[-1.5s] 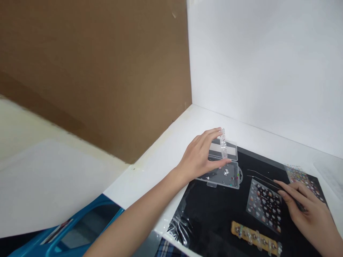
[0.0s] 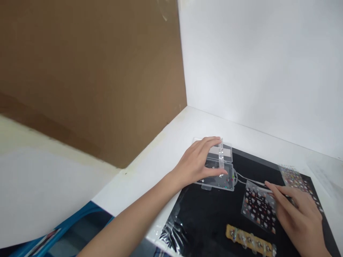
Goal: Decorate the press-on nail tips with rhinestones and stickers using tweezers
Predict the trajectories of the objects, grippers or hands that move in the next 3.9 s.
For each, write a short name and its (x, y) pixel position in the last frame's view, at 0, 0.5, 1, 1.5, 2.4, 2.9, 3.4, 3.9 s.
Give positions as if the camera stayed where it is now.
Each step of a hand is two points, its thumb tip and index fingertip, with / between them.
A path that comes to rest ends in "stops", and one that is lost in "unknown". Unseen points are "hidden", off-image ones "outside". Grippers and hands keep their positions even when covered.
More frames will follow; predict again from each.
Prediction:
round clear plastic rhinestone dish: (221, 156) (221, 155) (221, 155) (221, 156) (221, 157) (221, 156) (225, 161) (235, 178)
curved metal tweezers: (263, 186) (256, 195) (259, 191) (250, 193) (248, 193) (246, 193) (265, 190) (272, 189)
left hand: (227, 174)/(224, 142) (227, 174)/(224, 143) (228, 175)/(224, 143) (228, 176)/(223, 143) (227, 174)/(222, 143) (228, 174)/(223, 143) (230, 181)/(224, 144) (227, 189)/(229, 158)
right hand: (280, 197)/(269, 183) (276, 205)/(265, 191) (275, 201)/(268, 186) (266, 201)/(257, 188) (268, 201)/(258, 190) (266, 202)/(254, 189) (275, 195)/(275, 183) (280, 197)/(288, 188)

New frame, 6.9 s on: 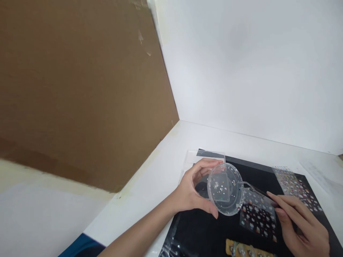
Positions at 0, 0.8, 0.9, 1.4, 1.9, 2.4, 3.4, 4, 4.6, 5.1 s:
round clear plastic rhinestone dish: (226, 189) (223, 189) (223, 189) (224, 187) (224, 188) (225, 187) (212, 160) (219, 169) (223, 174) (224, 174)
curved metal tweezers: (265, 196) (266, 192) (266, 191) (266, 190) (267, 190) (267, 190) (258, 189) (261, 189) (263, 199) (261, 202)
left hand: (216, 231)/(218, 165) (218, 228)/(218, 167) (218, 228)/(217, 169) (219, 221)/(219, 168) (218, 223)/(217, 168) (219, 219)/(218, 169) (214, 174)/(203, 148) (217, 186)/(211, 155) (218, 189)/(211, 161) (218, 188)/(211, 161)
right hand: (278, 206)/(266, 197) (279, 203)/(269, 195) (279, 203)/(269, 195) (279, 200)/(270, 194) (278, 199)/(269, 192) (278, 199)/(270, 192) (268, 199)/(262, 185) (270, 198)/(265, 189) (277, 212)/(277, 201) (265, 218)/(269, 206)

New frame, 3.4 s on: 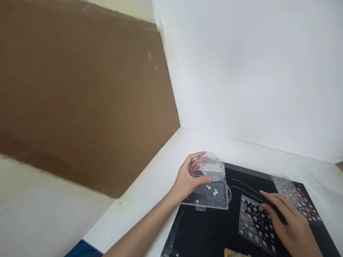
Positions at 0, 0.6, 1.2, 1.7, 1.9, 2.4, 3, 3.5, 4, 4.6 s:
round clear plastic rhinestone dish: (212, 166) (218, 176) (222, 180) (223, 180) (224, 182) (221, 177) (220, 175) (220, 176) (219, 175) (223, 188)
curved metal tweezers: (256, 196) (258, 195) (260, 206) (259, 209) (259, 209) (259, 207) (263, 206) (262, 205) (260, 195) (254, 202)
left hand: (213, 180)/(203, 155) (216, 192)/(210, 162) (216, 195)/(210, 167) (217, 194)/(210, 168) (219, 197)/(211, 169) (218, 190)/(208, 167) (216, 189)/(207, 164) (214, 188)/(208, 164) (216, 202)/(205, 163) (228, 220)/(211, 174)
right hand: (266, 206)/(260, 192) (267, 205)/(262, 196) (275, 220)/(273, 208) (263, 226)/(266, 213) (262, 231)/(262, 212) (266, 227)/(265, 212) (274, 226)/(276, 214) (277, 225)/(272, 209) (265, 208)/(262, 205) (261, 209)/(247, 213)

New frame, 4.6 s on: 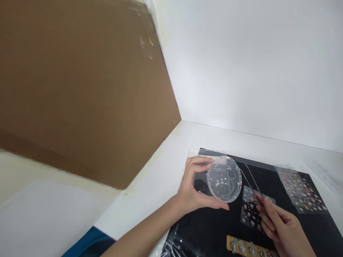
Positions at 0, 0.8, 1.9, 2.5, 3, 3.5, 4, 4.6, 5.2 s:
round clear plastic rhinestone dish: (225, 179) (232, 191) (233, 198) (215, 158) (225, 166) (255, 169) (253, 172) stops
curved metal tweezers: (257, 193) (261, 194) (268, 193) (279, 179) (282, 174) (265, 193) (260, 192) (267, 186) (260, 189)
left hand: (229, 211)/(211, 165) (227, 232)/(217, 171) (210, 222)/(221, 174) (210, 167)/(204, 147) (224, 178)/(213, 155) (245, 180)/(247, 157) (203, 143)/(201, 139) (181, 131)/(185, 133) (182, 132)/(186, 133)
right hand: (264, 200)/(250, 203) (262, 206)/(258, 197) (277, 202)/(270, 192) (285, 189)/(283, 186) (289, 181)/(281, 178) (275, 192)/(269, 189) (270, 189)/(263, 188) (278, 188)/(271, 184) (270, 189)/(263, 187)

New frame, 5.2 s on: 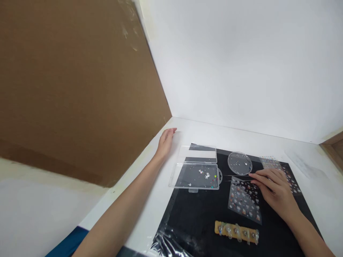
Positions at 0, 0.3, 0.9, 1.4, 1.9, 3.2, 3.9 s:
curved metal tweezers: (245, 178) (246, 179) (245, 178) (255, 173) (257, 171) stops
right hand: (254, 178)/(248, 176) (255, 178)/(249, 177) (254, 177)/(247, 176) (262, 173)/(257, 172) (265, 172)/(261, 171) stops

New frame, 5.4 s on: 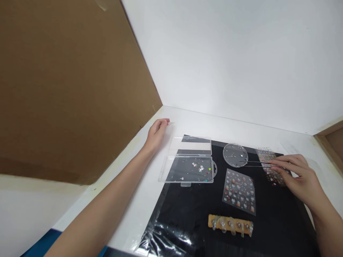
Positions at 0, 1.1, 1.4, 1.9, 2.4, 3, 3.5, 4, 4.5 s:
curved metal tweezers: (265, 164) (264, 153) (272, 152) (261, 155) (261, 156) (251, 159) (248, 161) stops
left hand: (166, 120)/(169, 121) (171, 122)/(165, 115) (166, 123)/(159, 112) (164, 123)/(158, 112) (167, 124)/(162, 116) (172, 128)/(170, 125) (168, 126)/(168, 125) stops
right hand: (273, 165)/(268, 164) (272, 158)/(264, 156) (271, 157)/(265, 155) (263, 160)/(261, 159) (263, 162)/(260, 160) (260, 163)/(256, 156) (257, 165)/(252, 159) stops

